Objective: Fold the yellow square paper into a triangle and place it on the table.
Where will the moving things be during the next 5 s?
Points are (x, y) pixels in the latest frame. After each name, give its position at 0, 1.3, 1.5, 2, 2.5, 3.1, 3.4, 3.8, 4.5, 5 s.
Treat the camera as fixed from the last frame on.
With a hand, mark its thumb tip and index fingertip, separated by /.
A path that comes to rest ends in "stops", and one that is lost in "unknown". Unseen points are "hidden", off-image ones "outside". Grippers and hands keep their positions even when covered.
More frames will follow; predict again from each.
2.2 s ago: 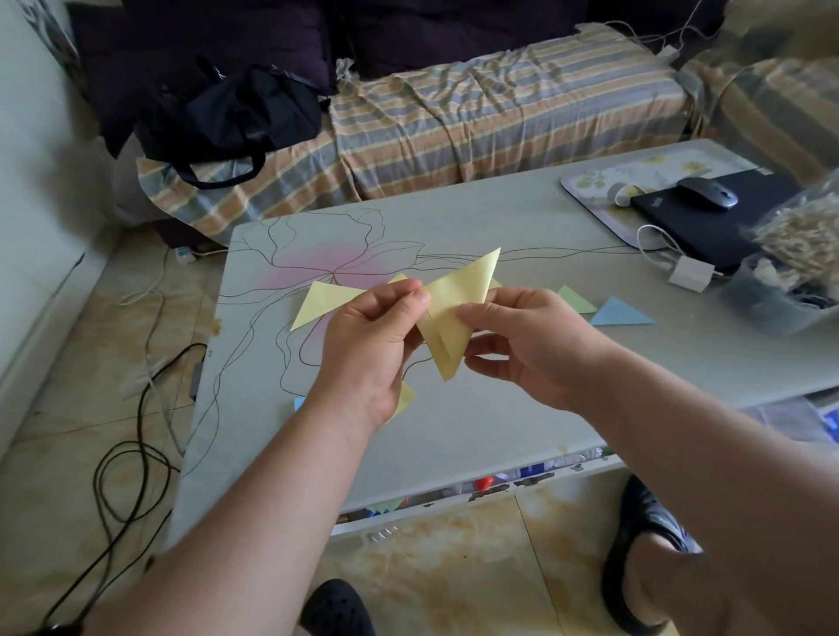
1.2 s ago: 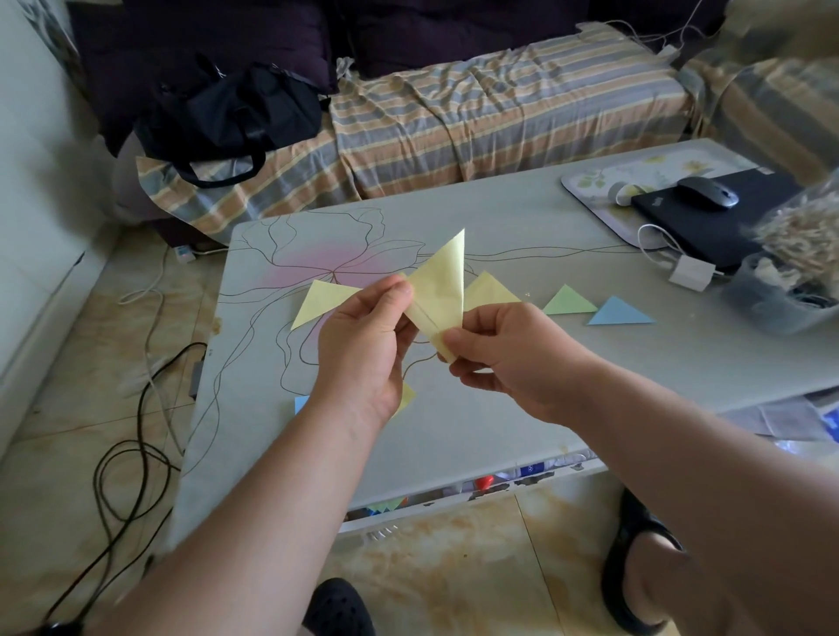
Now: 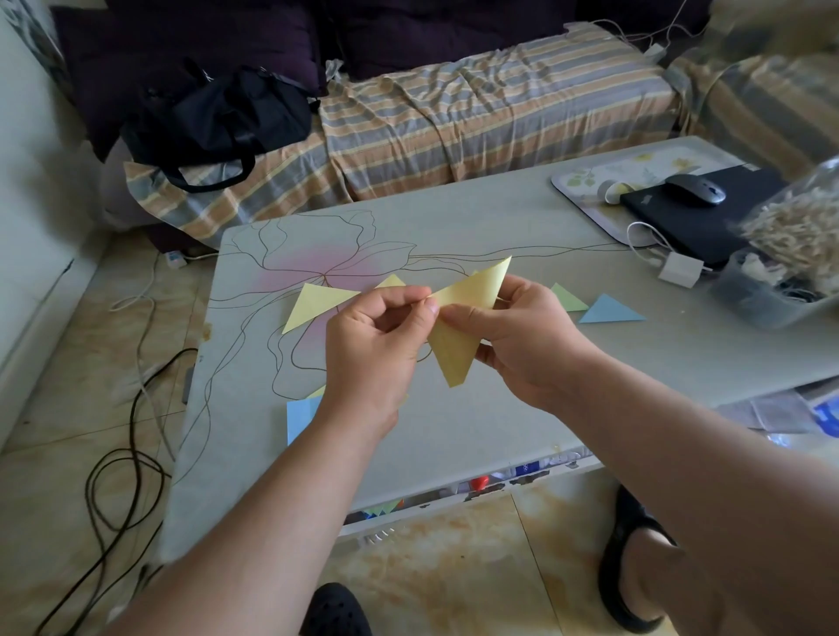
yellow square paper: (463, 312) (449, 295) (464, 312) (447, 330) (443, 331) (438, 336) (438, 347) (440, 333) (430, 316) (416, 308)
left hand: (431, 305)/(428, 295) (427, 306)/(418, 293) (444, 331)/(445, 307) (443, 310)/(452, 314) (451, 303)/(459, 308) (421, 281)/(421, 284) (397, 274)/(396, 278) (454, 306)/(455, 318) (431, 284)/(432, 301) (420, 279)/(417, 297)
right hand: (444, 316)/(449, 296) (466, 295)/(472, 303) (468, 293)/(472, 304) (457, 309)/(459, 321) (454, 308)/(458, 321) (454, 310)/(456, 324) (450, 321)/(453, 335) (458, 307)/(457, 323) (456, 303)/(456, 318) (456, 306)/(467, 325)

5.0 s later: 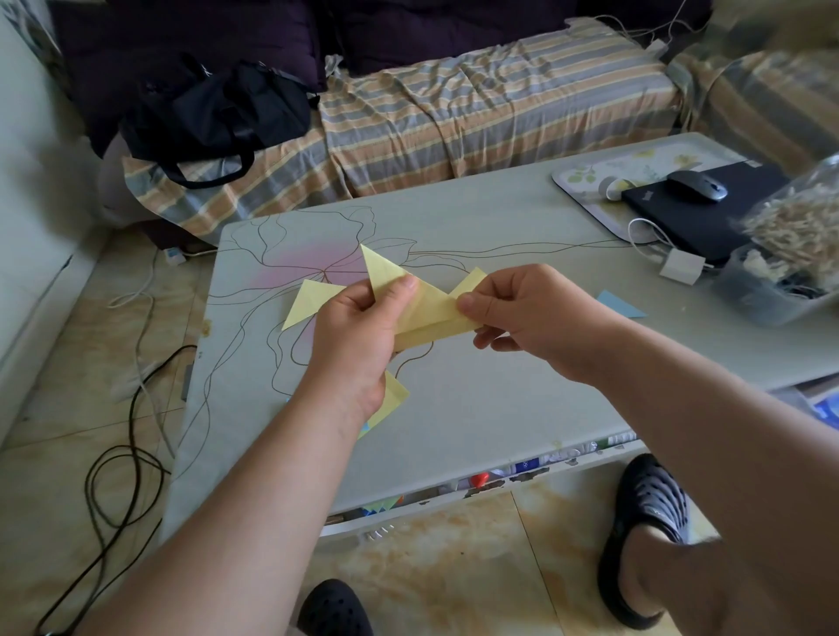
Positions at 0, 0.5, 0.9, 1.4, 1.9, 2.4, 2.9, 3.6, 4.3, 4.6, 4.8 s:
yellow square paper: (417, 304) (424, 307) (427, 277) (429, 259) (435, 256) (424, 261) (424, 269) (428, 272) (414, 265) stops
left hand: (420, 275)/(417, 293) (420, 285)/(429, 298) (420, 296)/(391, 251) (427, 289)/(438, 275) (440, 295)/(440, 286) (417, 291)/(412, 287) (427, 302)/(406, 272) (440, 300)/(426, 278) (427, 289)/(403, 272) (429, 293)/(411, 274) (431, 294)/(417, 278)
right hand: (457, 302)/(467, 321) (462, 308)/(463, 292) (454, 320)/(451, 302) (458, 292)/(466, 278) (464, 287)/(479, 281) (470, 285)/(479, 284) (474, 291)/(488, 273) (451, 304)/(450, 309) (468, 290)/(478, 299) (487, 285)/(474, 294) (479, 287)/(467, 297)

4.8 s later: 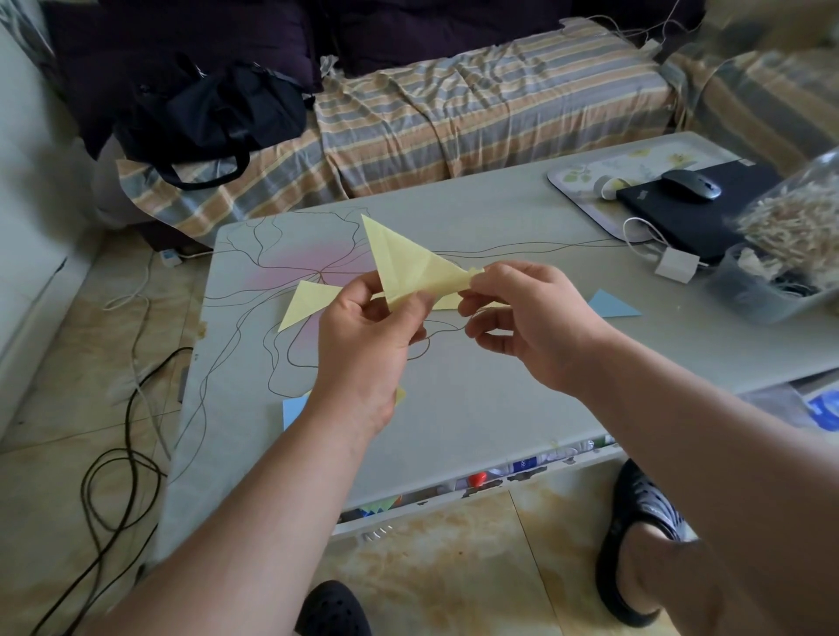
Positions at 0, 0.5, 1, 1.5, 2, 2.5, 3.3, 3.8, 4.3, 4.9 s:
yellow square paper: (410, 266) (395, 273) (408, 256) (413, 251) (420, 251) (427, 251) (406, 296) (434, 309) (437, 293) (444, 281)
left hand: (427, 294)/(413, 278) (447, 298)/(452, 303) (417, 286)/(433, 301) (405, 282)/(437, 301) (375, 281)/(430, 289) (391, 282)/(398, 294) (388, 286)/(392, 292) (420, 318)/(426, 292) (443, 325)/(434, 271) (418, 304)/(425, 286)
right hand: (474, 287)/(462, 297) (450, 294)/(459, 308) (460, 282)/(467, 295) (468, 279)/(475, 293) (472, 280)/(483, 293) (475, 278)/(486, 291) (460, 304)/(462, 315) (466, 302)/(450, 301) (457, 313)/(451, 283) (469, 285)/(454, 290)

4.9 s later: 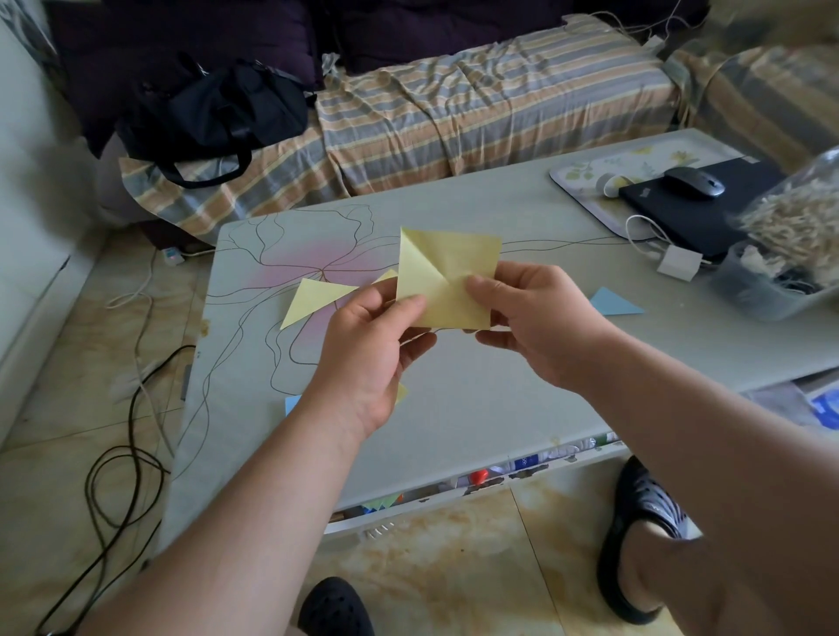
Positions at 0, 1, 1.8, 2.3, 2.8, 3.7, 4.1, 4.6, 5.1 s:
yellow square paper: (446, 278) (416, 280) (433, 261) (450, 346) (441, 346) (450, 360) (445, 352) (446, 352) (448, 360)
left hand: (420, 302)/(427, 284) (391, 276)/(397, 297) (427, 305)/(435, 304) (422, 320)/(416, 277) (423, 303)/(413, 281) (433, 304)/(444, 297) (431, 304)/(442, 296) (437, 299)/(447, 294) (441, 298)/(448, 294)
right hand: (470, 282)/(456, 287) (449, 320)/(445, 316) (464, 312)/(452, 308) (456, 299)/(460, 251) (458, 310)/(461, 319) (454, 300)/(453, 311) (452, 300)/(449, 311) (449, 298)/(450, 311) (453, 295)/(458, 311)

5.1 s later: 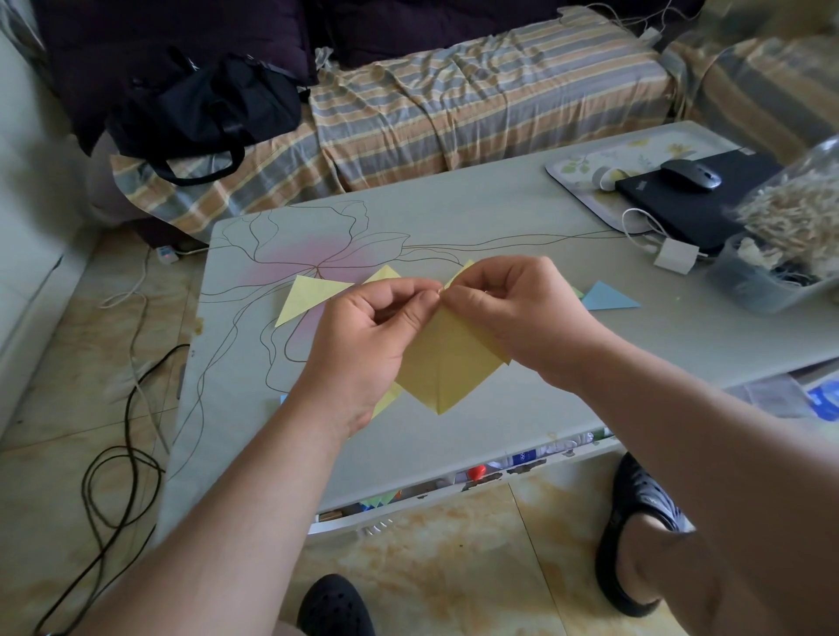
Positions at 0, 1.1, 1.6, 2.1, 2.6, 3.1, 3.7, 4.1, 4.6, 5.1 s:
yellow square paper: (443, 355) (445, 341) (454, 358) (464, 366) (464, 373) (457, 373) (459, 378) (457, 375) (453, 351) (466, 356)
left hand: (435, 293)/(442, 289) (426, 287)/(428, 286) (430, 300)/(428, 307) (423, 305)/(432, 298) (428, 309)/(433, 307) (425, 312)/(430, 314) (429, 316)/(436, 321) (431, 312)/(433, 317) (422, 310)/(426, 307) (418, 320)/(430, 306)
right hand: (447, 290)/(453, 306) (438, 293)/(432, 297) (437, 302)/(440, 314) (442, 307)/(443, 319) (437, 316)/(442, 326) (438, 321)/(433, 320) (442, 320)/(447, 330) (441, 312)/(451, 323) (463, 274)/(444, 323) (437, 325)/(438, 338)

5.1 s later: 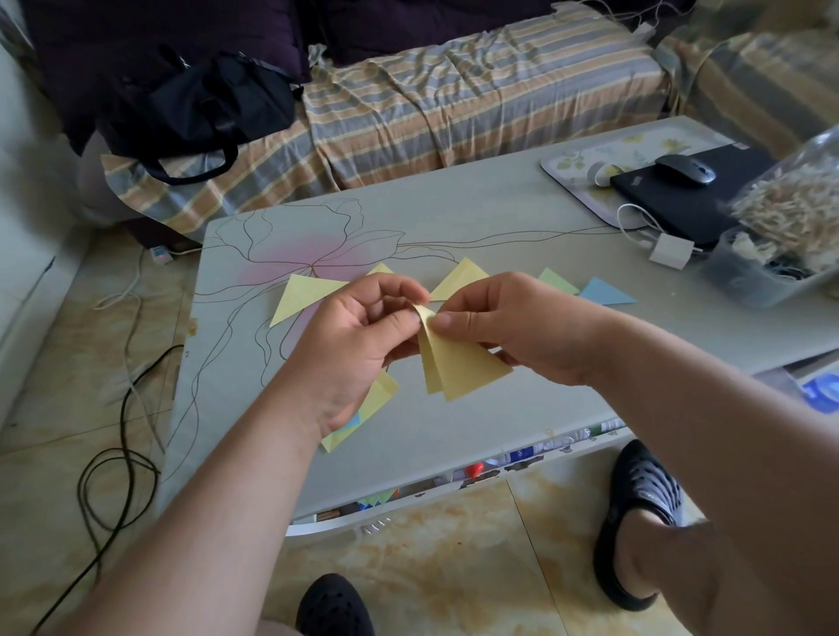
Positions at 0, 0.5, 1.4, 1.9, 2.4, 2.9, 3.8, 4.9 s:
yellow square paper: (461, 354) (462, 351) (454, 281) (470, 327) (471, 345) (475, 356) (463, 337) (460, 325)
left hand: (413, 318)/(425, 304) (412, 304)/(416, 297) (413, 306)/(408, 296) (418, 321)/(426, 311) (418, 318)/(424, 320) (422, 320)/(431, 320) (418, 311)/(427, 313) (417, 302)/(423, 294)
right hand: (432, 322)/(433, 336) (434, 325)/(448, 329) (459, 317)/(451, 286) (450, 316)/(446, 301) (452, 316)/(453, 319) (440, 317)/(438, 320) (445, 309)/(448, 316) (450, 308)/(479, 301)

